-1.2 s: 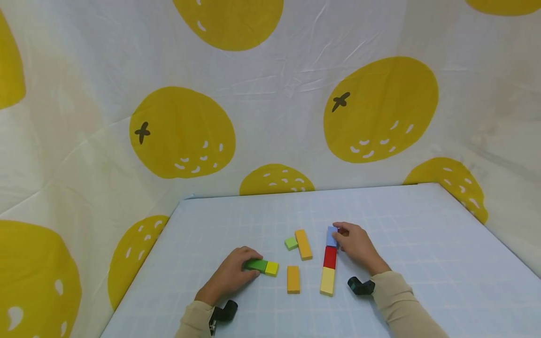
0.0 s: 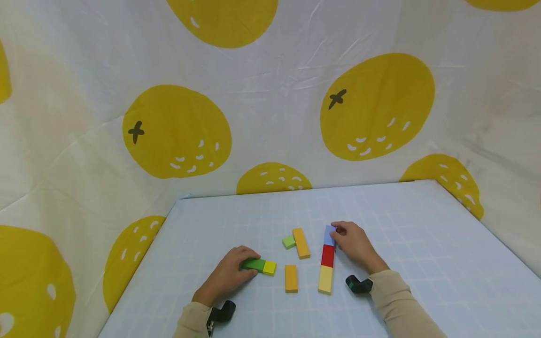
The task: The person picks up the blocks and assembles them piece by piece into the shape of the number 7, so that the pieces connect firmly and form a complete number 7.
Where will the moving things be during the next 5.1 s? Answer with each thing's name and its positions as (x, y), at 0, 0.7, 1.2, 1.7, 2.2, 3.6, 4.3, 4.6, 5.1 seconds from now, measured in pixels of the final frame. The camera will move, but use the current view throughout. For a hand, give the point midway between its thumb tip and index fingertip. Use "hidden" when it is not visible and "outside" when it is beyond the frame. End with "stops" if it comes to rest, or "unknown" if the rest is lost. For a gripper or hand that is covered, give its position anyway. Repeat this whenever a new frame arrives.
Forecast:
right hand: (332, 232) (332, 232) (333, 231) (336, 227) (333, 222) (298, 231) (297, 238) stops

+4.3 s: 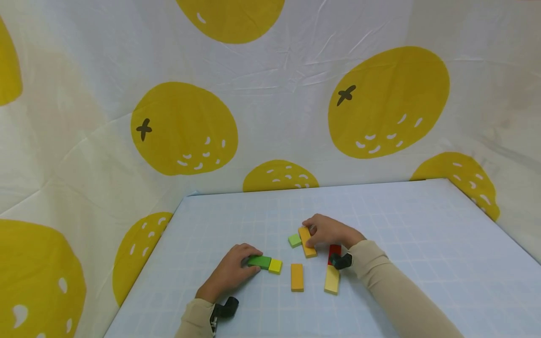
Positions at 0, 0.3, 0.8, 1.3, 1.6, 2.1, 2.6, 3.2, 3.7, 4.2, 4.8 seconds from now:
long orange block: (308, 241) (307, 242) (307, 242) (307, 241) (308, 241) (308, 241) (309, 241) (308, 240) (311, 234) (319, 226) (324, 224)
right hand: (304, 237) (304, 239) (304, 239) (305, 238) (304, 237) (305, 237) (306, 236) (306, 234) (310, 227) (319, 219) (324, 216)

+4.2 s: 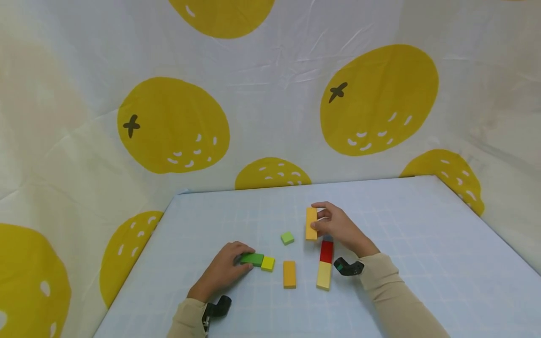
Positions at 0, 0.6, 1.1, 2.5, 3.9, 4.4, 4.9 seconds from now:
long orange block: (311, 223) (315, 221) (323, 217) (333, 213) stops
right hand: (311, 216) (316, 214) (323, 209) (336, 206) (336, 202) (335, 205) (334, 207)

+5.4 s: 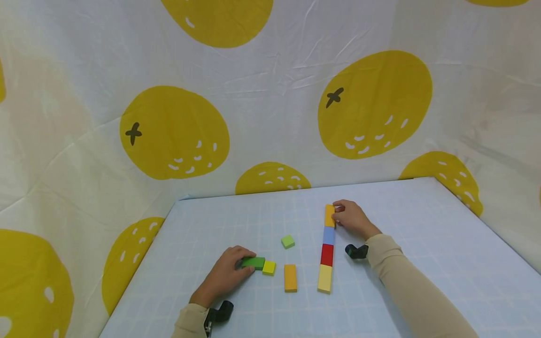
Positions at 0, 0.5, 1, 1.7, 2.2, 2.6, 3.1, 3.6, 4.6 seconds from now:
long green block: (253, 263) (253, 263) (253, 263) (253, 263) (253, 263) (252, 261) (253, 255) (263, 249) (280, 227)
left hand: (255, 264) (255, 264) (255, 264) (254, 264) (254, 264) (253, 262) (253, 256) (263, 249) (281, 228)
right hand: (333, 212) (332, 212) (332, 211) (335, 214) (335, 226) (333, 236) (329, 247) (327, 251) (327, 252)

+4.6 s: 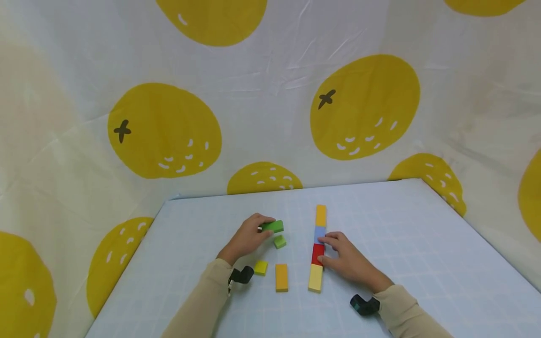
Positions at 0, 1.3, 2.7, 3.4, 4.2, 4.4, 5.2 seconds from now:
long green block: (272, 227) (290, 217) (297, 210) (302, 209) (305, 207) (306, 206) (312, 202)
left hand: (273, 228) (290, 217) (296, 211) (302, 209) (305, 208) (306, 207) (310, 203)

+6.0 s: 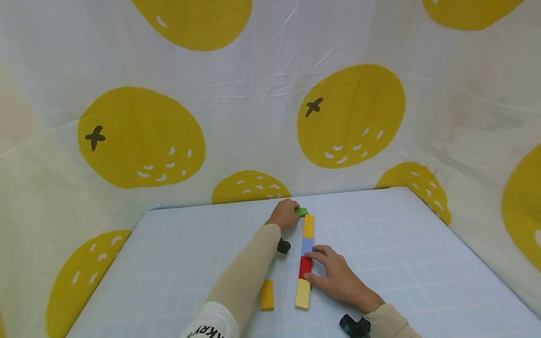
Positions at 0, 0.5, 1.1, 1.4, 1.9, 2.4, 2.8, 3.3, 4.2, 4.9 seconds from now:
left hand: (299, 214) (294, 214) (298, 214) (299, 213) (294, 212) (291, 217) (291, 226) (289, 244) (270, 255) (266, 252)

